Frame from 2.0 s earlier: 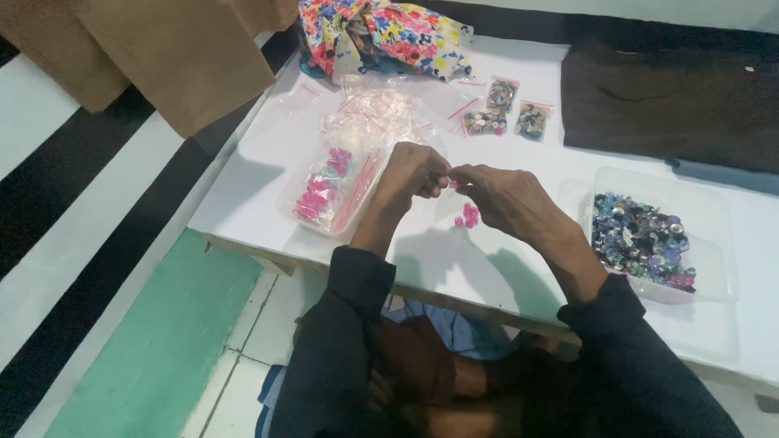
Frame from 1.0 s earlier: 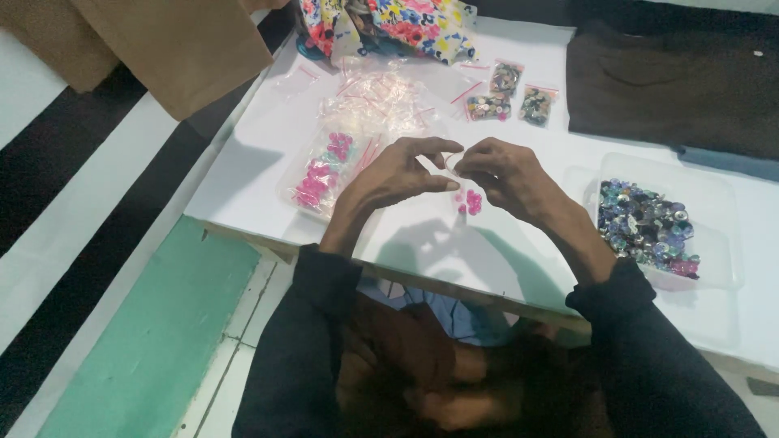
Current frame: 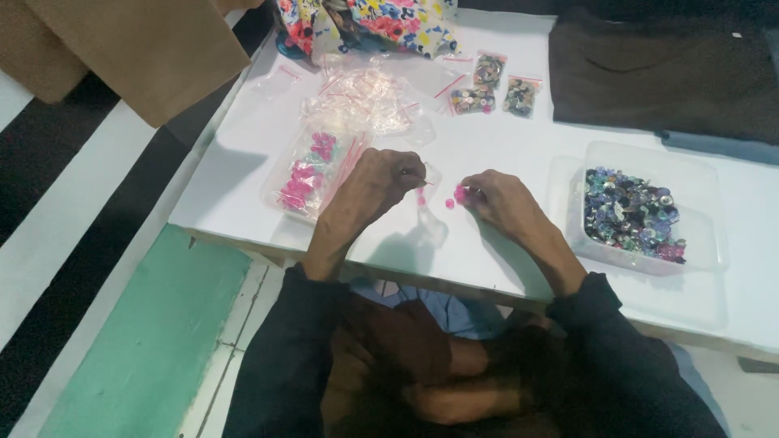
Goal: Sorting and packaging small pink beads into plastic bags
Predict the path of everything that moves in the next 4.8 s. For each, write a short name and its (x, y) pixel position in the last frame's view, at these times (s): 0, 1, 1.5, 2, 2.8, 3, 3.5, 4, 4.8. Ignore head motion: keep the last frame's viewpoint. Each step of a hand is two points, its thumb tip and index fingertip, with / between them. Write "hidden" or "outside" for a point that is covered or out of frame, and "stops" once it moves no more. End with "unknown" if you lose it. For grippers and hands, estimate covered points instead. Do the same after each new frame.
small clear zip bag: (422, 192) (433, 196) (428, 197) (429, 195) (430, 193) (429, 196) (437, 186) (446, 197) (446, 193)
cluster of pink beads: (459, 196) (452, 203) (451, 196) (437, 194) (430, 193) (429, 202) (433, 201) (434, 213) (423, 188)
left hand: (418, 177)/(427, 178) (425, 184)/(432, 182) (420, 185)/(427, 183) (420, 187)/(428, 187) (421, 187)/(428, 187) (420, 191)/(425, 185) (444, 190)/(434, 160) (444, 204)/(439, 197) (435, 191)/(424, 173)
right hand: (465, 200)/(458, 185) (450, 168)/(439, 152) (462, 197)/(459, 187) (440, 176)/(431, 155) (436, 177)/(423, 164) (442, 176)/(424, 152) (449, 181)/(444, 157) (458, 169)/(461, 168) (465, 177)/(469, 178)

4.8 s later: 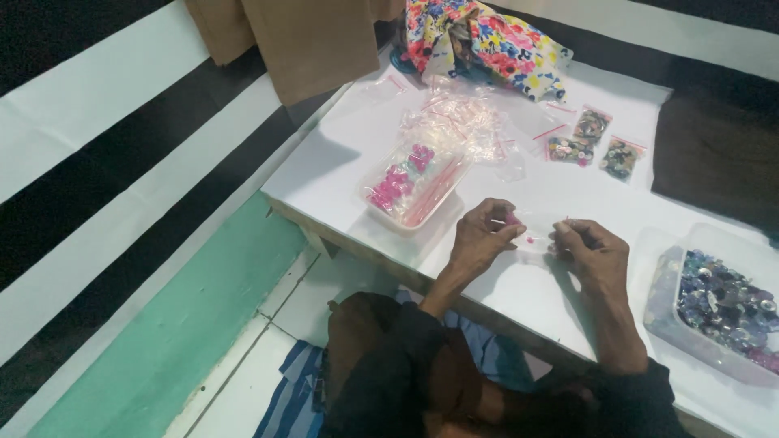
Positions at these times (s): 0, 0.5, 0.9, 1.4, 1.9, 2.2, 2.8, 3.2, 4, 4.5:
small clear zip bag: (532, 234) (443, 165) (425, 164) (421, 170) (423, 167) (422, 167) (433, 167) stops
cluster of pink beads: (511, 223) (423, 151) (420, 152) (422, 159) (426, 157) (424, 156) (428, 162) stops
left hand: (523, 229)/(515, 208) (430, 156)/(432, 134) (408, 156)/(415, 129) (408, 166)/(411, 163) (411, 164)/(411, 164) (405, 164)/(405, 163) (420, 139)/(417, 130) (650, 246)/(662, 237) (715, 319)/(718, 315) (759, 302)/(758, 296)
right hand: (559, 223)/(561, 226) (465, 172)/(476, 149) (443, 172)/(460, 148) (427, 185)/(429, 188) (435, 183)/(433, 184) (439, 183)/(433, 181) (499, 215)/(513, 179) (765, 300)/(750, 288) (777, 339)/(761, 319) (744, 337)/(738, 329)

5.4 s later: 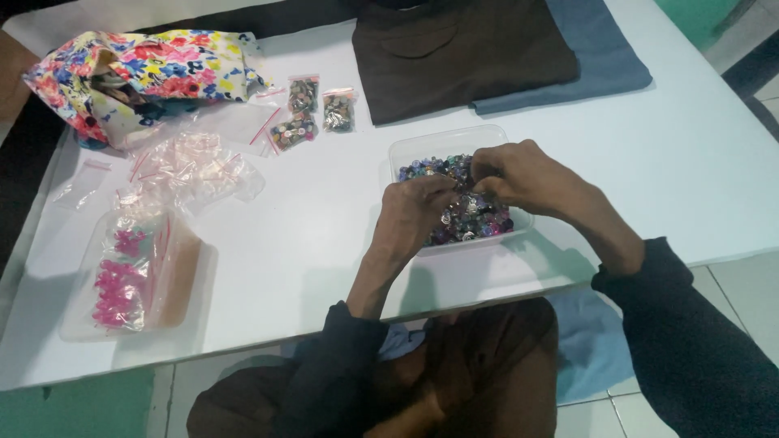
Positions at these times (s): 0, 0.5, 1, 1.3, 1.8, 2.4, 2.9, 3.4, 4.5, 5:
few pink beads: hidden hidden hidden hidden hidden hidden hidden (453, 188) (339, 227) (311, 251)
left hand: (456, 193)/(457, 179) (450, 195)/(454, 180) (446, 192)/(444, 174) (443, 195)/(446, 177) (440, 195)/(447, 179) (439, 197)/(445, 180) (438, 197)/(445, 180) (440, 198)/(447, 182) (334, 231)/(330, 217) (308, 256)/(302, 234)
right hand: (477, 185)/(473, 179) (489, 205)/(482, 201) (460, 170)/(452, 177) (461, 157)/(449, 155) (479, 194)/(474, 185) (496, 186)/(490, 177) (481, 191)/(484, 186) (458, 182)/(456, 179) (339, 232)/(339, 224) (308, 254)/(312, 240)

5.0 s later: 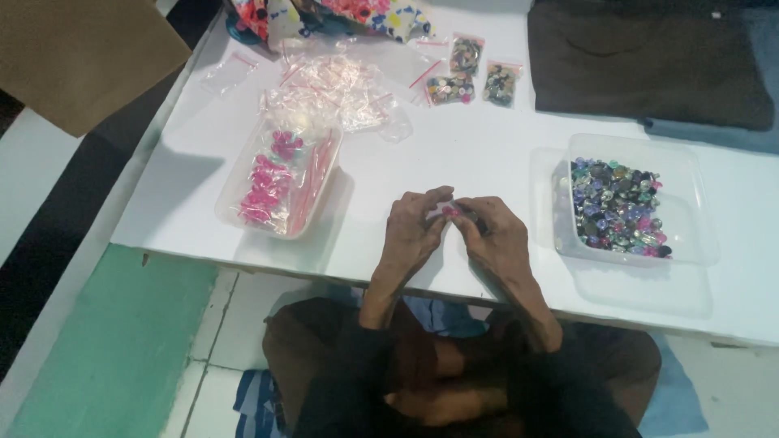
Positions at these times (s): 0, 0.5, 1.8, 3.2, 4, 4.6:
left hand: (446, 216)/(449, 192) (445, 222)/(451, 193) (612, 201)/(625, 190) (617, 212)/(625, 205) stops
right hand: (454, 213)/(460, 201) (460, 218)/(465, 200) (638, 214)/(636, 207) (675, 203)/(674, 191) (649, 226)/(649, 223) (650, 216)/(650, 219)

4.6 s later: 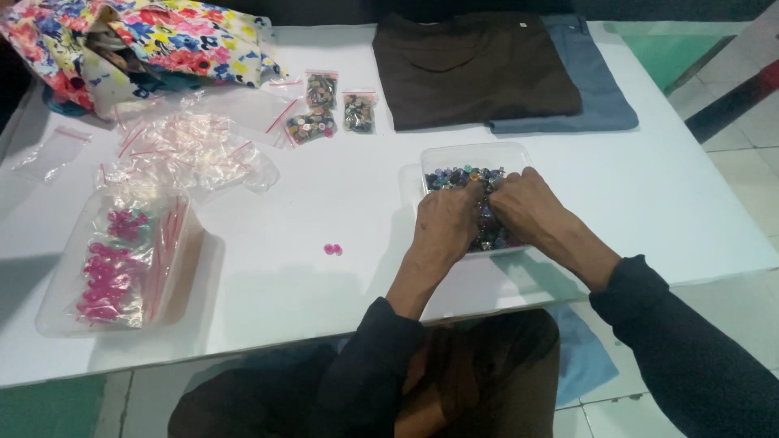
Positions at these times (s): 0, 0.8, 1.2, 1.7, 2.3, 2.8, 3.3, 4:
few pink beads: (332, 249) (332, 249) (332, 249) (332, 249) (324, 234) (322, 232) (326, 233) (321, 238)
few pink beads: hidden (490, 190) (413, 250) (334, 253) (328, 243) stops
left hand: (473, 207)/(477, 202) (484, 199)/(489, 191) (407, 252)/(408, 245) (322, 258)/(311, 241) (320, 246)/(312, 224) stops
right hand: (505, 207)/(506, 209) (492, 192)/(488, 186) (419, 251)/(416, 242) (331, 261)/(333, 234) (328, 245)/(325, 222) (328, 251)/(331, 216) stops

